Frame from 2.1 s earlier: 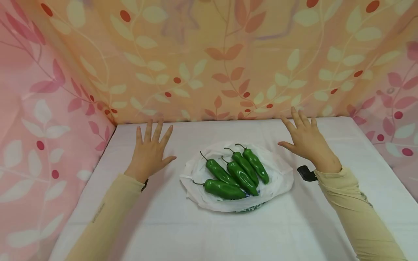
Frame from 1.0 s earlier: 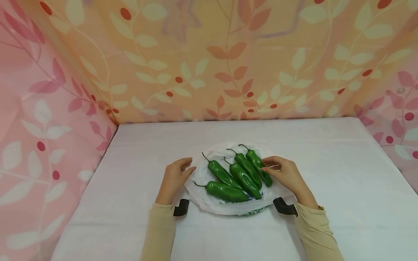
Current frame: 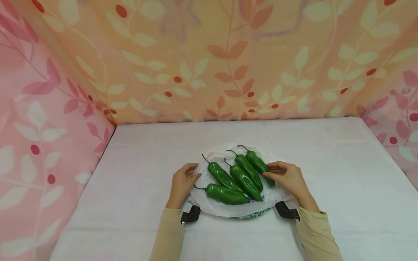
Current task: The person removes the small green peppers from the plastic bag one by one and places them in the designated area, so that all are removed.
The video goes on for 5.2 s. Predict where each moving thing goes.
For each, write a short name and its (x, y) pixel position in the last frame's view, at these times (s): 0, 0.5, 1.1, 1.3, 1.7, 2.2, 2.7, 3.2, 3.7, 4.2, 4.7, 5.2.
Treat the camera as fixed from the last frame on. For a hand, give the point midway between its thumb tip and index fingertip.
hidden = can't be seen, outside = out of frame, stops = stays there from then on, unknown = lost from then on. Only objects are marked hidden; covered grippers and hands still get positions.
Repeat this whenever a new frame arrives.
green pepper: (259, 166) (257, 163) (260, 160) (262, 157) (270, 152) (277, 146) (281, 140) (280, 138) (274, 138) stops
right hand: (265, 171) (263, 171) (271, 166) (274, 164) (280, 160) (286, 154) (291, 147) (288, 144) (282, 142) (281, 144) (282, 146) (287, 148)

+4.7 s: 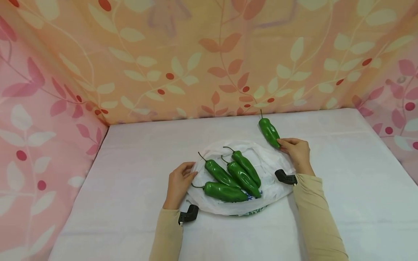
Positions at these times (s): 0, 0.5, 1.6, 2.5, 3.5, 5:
right hand: (279, 140) (284, 142) (270, 151) (248, 164) (245, 167) (250, 165)

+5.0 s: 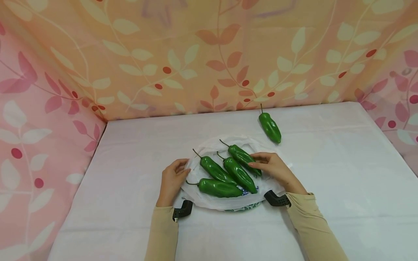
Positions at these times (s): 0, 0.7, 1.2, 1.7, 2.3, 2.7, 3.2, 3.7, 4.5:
green pepper: (244, 159) (248, 154) (251, 151) (253, 149) (254, 146) (257, 144) (261, 141) (270, 136) (282, 129)
right hand: (249, 160) (253, 156) (256, 153) (259, 150) (262, 148) (265, 146) (269, 142) (276, 138) (287, 130)

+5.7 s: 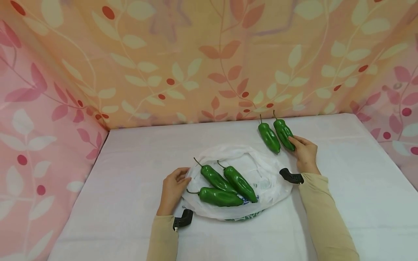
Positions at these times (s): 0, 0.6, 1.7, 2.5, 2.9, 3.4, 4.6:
right hand: (289, 135) (287, 135) (291, 140) (281, 150) (269, 158) (255, 169) (245, 186)

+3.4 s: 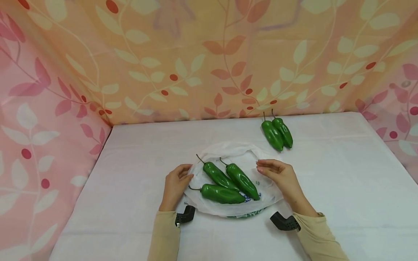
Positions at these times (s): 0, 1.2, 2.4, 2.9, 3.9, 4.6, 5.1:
green pepper: (243, 181) (242, 180) (244, 173) (245, 174) (249, 172) (255, 166) (257, 164)
right hand: (258, 166) (248, 183) (251, 179) (251, 179) (256, 177) (261, 171) (263, 170)

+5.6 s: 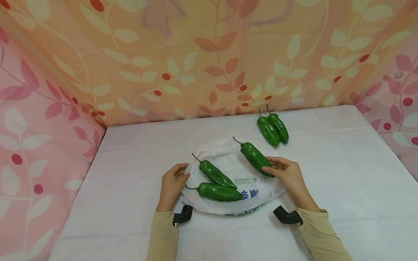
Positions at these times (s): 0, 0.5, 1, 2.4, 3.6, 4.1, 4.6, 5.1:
green pepper: (257, 159) (259, 159) (260, 158) (273, 143) (288, 128) (292, 123) (292, 126) (287, 128)
right hand: (264, 164) (264, 164) (266, 163) (279, 147) (294, 132) (298, 125) (297, 128) (291, 130)

